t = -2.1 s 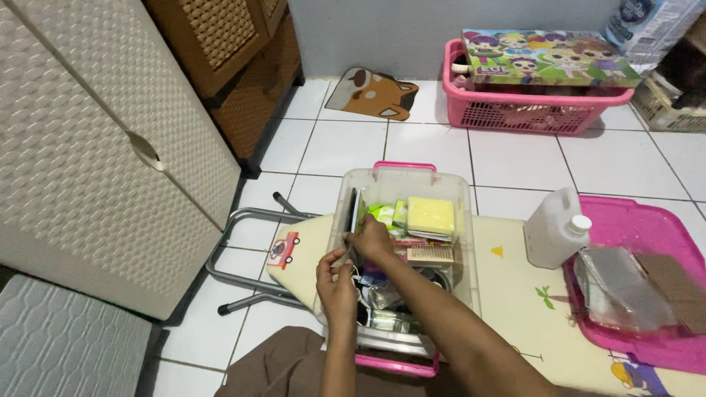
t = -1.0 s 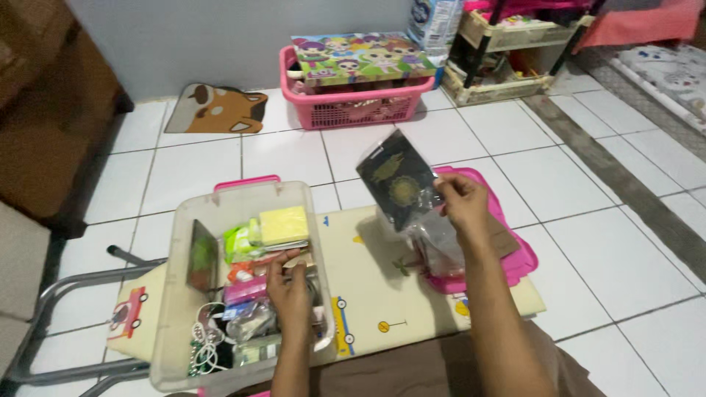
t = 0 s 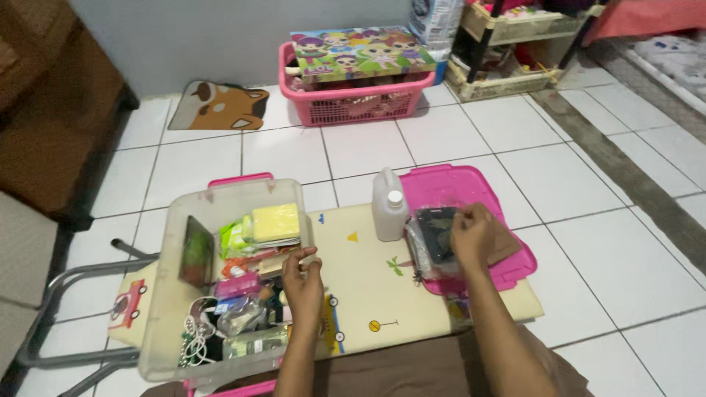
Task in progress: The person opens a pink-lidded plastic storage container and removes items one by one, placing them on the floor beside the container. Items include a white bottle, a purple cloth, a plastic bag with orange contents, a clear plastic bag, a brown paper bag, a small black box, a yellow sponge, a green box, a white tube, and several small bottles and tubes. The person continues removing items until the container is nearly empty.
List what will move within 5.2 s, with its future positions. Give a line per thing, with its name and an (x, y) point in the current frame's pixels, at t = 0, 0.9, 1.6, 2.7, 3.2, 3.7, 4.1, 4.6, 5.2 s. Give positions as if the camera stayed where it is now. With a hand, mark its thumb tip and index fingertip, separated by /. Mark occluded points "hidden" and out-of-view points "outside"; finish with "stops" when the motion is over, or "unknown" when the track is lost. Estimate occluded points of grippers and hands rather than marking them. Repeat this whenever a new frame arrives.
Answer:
black and gold booklet: (197, 253) (193, 243) (272, 192) (435, 239) (441, 241) stops
yellow sponge: (276, 222) (276, 222) (276, 222) (276, 222) (283, 222) (270, 237) (280, 222) (480, 199) (482, 233)
left hand: (317, 262)/(315, 252) (198, 315)/(191, 308) (236, 297)/(233, 288) (283, 281)/(280, 270) (240, 297)/(236, 290) (235, 299)/(233, 292) (240, 296)/(236, 287) (329, 266)/(326, 256) (364, 263)/(363, 253)
right hand: (459, 213)/(462, 212) (178, 276)/(182, 266) (297, 201)/(299, 187) (446, 225)/(453, 219) (251, 248)/(246, 245) (258, 226)/(251, 222) (293, 204)/(283, 201) (487, 218)/(493, 224) (494, 244)/(507, 239)

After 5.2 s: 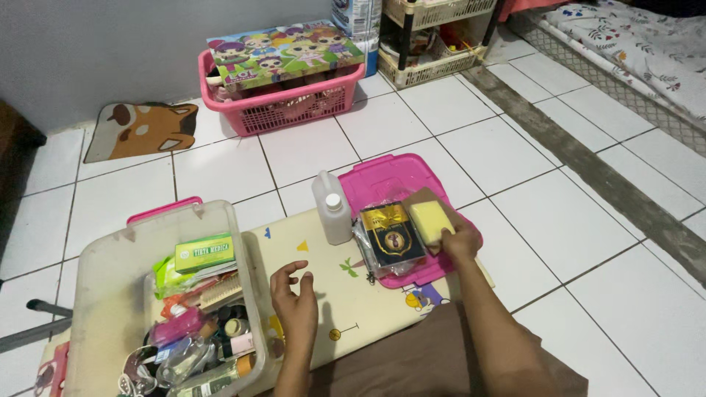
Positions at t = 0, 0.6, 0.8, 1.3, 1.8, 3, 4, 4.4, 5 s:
flat green box: (204, 253) (204, 253) (207, 252) (225, 251) (190, 235) (400, 225) (410, 225) stops
small white card packet: (217, 269) (217, 269) (217, 269) (217, 269) (217, 269) (217, 269) (188, 270) (270, 209) (371, 227)
left hand: (308, 276)/(305, 266) (198, 319)/(194, 309) (170, 336)/(166, 327) (166, 340)/(167, 331) (164, 340)/(164, 330) (270, 297)/(273, 289) (165, 340)/(165, 326) (189, 320)/(191, 312) (242, 303)/(242, 292)
right hand: (443, 230)/(455, 223) (219, 250)/(214, 244) (191, 272)/(182, 263) (186, 265)/(181, 254) (174, 254)/(152, 236) (394, 202)/(400, 195) (207, 266)/(202, 260) (280, 221)/(283, 211) (373, 231)/(376, 224)

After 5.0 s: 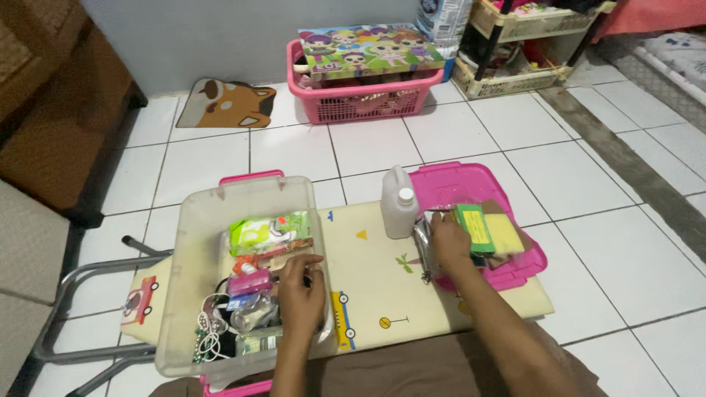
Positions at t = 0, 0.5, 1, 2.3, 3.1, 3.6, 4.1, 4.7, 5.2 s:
small white card packet: (434, 224) (423, 236) stops
long retail pack with white card backing: (281, 251) (281, 251) (270, 254) (446, 229) (444, 235) stops
wooden comb: (287, 259) (287, 259) (287, 259) (287, 259) (272, 262) (272, 258) (396, 192) (446, 218) (453, 230)
left hand: (316, 269)/(317, 259) (235, 298)/(236, 287) (219, 303)/(221, 295) (301, 280)/(302, 275) (233, 308)/(235, 302) (234, 306)/(237, 300) (269, 292)/(260, 278) (273, 289)/(254, 257) (241, 298)/(206, 267)
right hand: (434, 228)/(438, 221) (291, 228)/(296, 218) (261, 258)/(263, 246) (450, 213)/(454, 213) (278, 257)/(277, 249) (287, 266)/(286, 249) (394, 215)/(412, 198) (428, 220)/(459, 207) (272, 299)/(272, 292)

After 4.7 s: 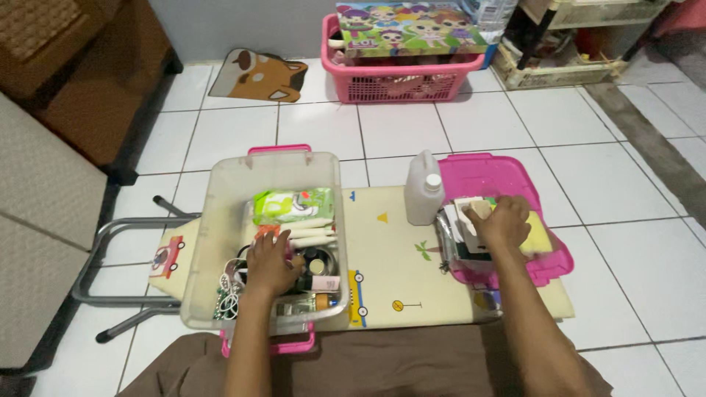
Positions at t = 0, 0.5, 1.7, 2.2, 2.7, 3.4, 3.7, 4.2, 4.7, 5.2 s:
small glass bottle with cork-colored cap: hidden (287, 282) (424, 232) (433, 235) stops
shiny pink case: (275, 255) (275, 255) (275, 255) (275, 255) (275, 255) (272, 234) (365, 193) (440, 251) (438, 259) (439, 264)
left hand: (301, 261)/(286, 228) (271, 265)/(242, 232) (297, 255)/(275, 220) (278, 256)/(256, 226) (245, 263)/(228, 237) (257, 261)/(243, 230) (290, 244)/(277, 212) (321, 245)/(312, 213) (314, 251)/(304, 222) (255, 255)/(249, 230)
right hand: (462, 211)/(496, 201) (300, 270)/(301, 264) (427, 218)/(430, 211) (435, 219)/(435, 217) (289, 249)/(288, 233) (280, 248)/(285, 229) (368, 210)/(379, 196) (433, 263)/(452, 265) (430, 272)/(452, 272) (319, 217)/(321, 211)

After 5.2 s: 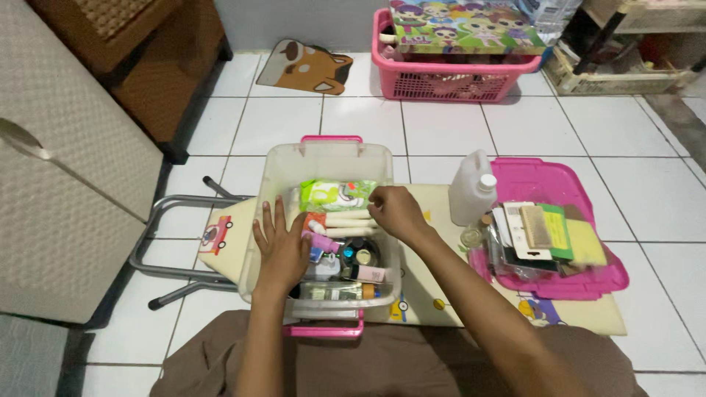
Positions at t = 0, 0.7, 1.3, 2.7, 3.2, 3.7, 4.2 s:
bunch of white candles: (350, 218) (341, 222) (338, 221) (449, 235) (446, 232) (458, 251) (458, 251)
single white candle: (350, 232) (350, 232) (350, 232) (350, 232) (350, 232) (343, 234) (339, 221)
left hand: (308, 237)/(304, 212) (297, 241)/(295, 218) (301, 237)/(299, 216) (361, 239)/(361, 214) (324, 238)/(320, 212) (315, 231)/(315, 217) (315, 226)/(318, 209)
right hand: (371, 206)/(373, 200) (357, 229)/(355, 216) (354, 231)/(350, 216) (453, 257)/(462, 240) (441, 246)/(445, 243) (359, 227)/(360, 225) (361, 224)/(358, 219)

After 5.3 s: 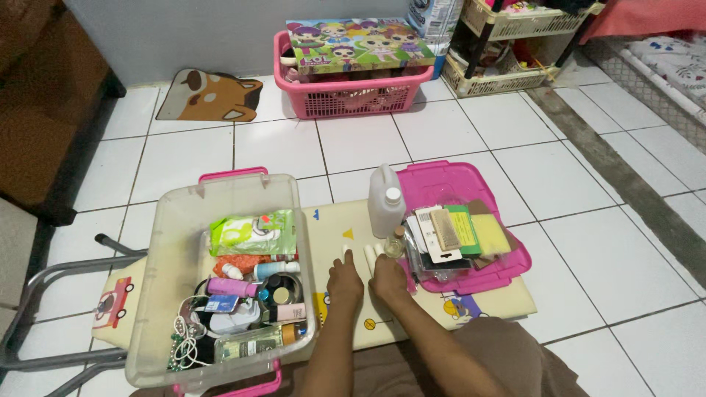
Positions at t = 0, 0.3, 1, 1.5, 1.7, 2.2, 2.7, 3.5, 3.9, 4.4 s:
single white candle: (370, 258) (371, 257) (368, 267) (365, 276) (365, 276) (365, 276) (365, 276) (365, 276) (365, 276) hidden
tall clear bottle with orange-brown cap: (255, 343) (255, 343) (255, 343) (255, 343) (262, 343) (265, 338) (262, 337) (246, 344) (233, 349) (235, 258)
left hand: (353, 281)/(347, 253) (365, 277)/(350, 255) (332, 263)/(334, 257) (234, 316)/(232, 306) (244, 337)/(243, 335) (246, 349)/(252, 329) (252, 351)/(251, 333) (230, 361)/(228, 339) (223, 364)/(221, 338) (225, 294)/(228, 265)
right hand: (377, 278)/(381, 267) (375, 279)/(385, 263) (324, 221)/(325, 224) (278, 304)/(276, 299) (280, 314)/(278, 308) (293, 335)/(287, 323) (282, 336)/(280, 322) (262, 349)/(265, 330) (257, 352)/(263, 330) (250, 244)/(252, 228)

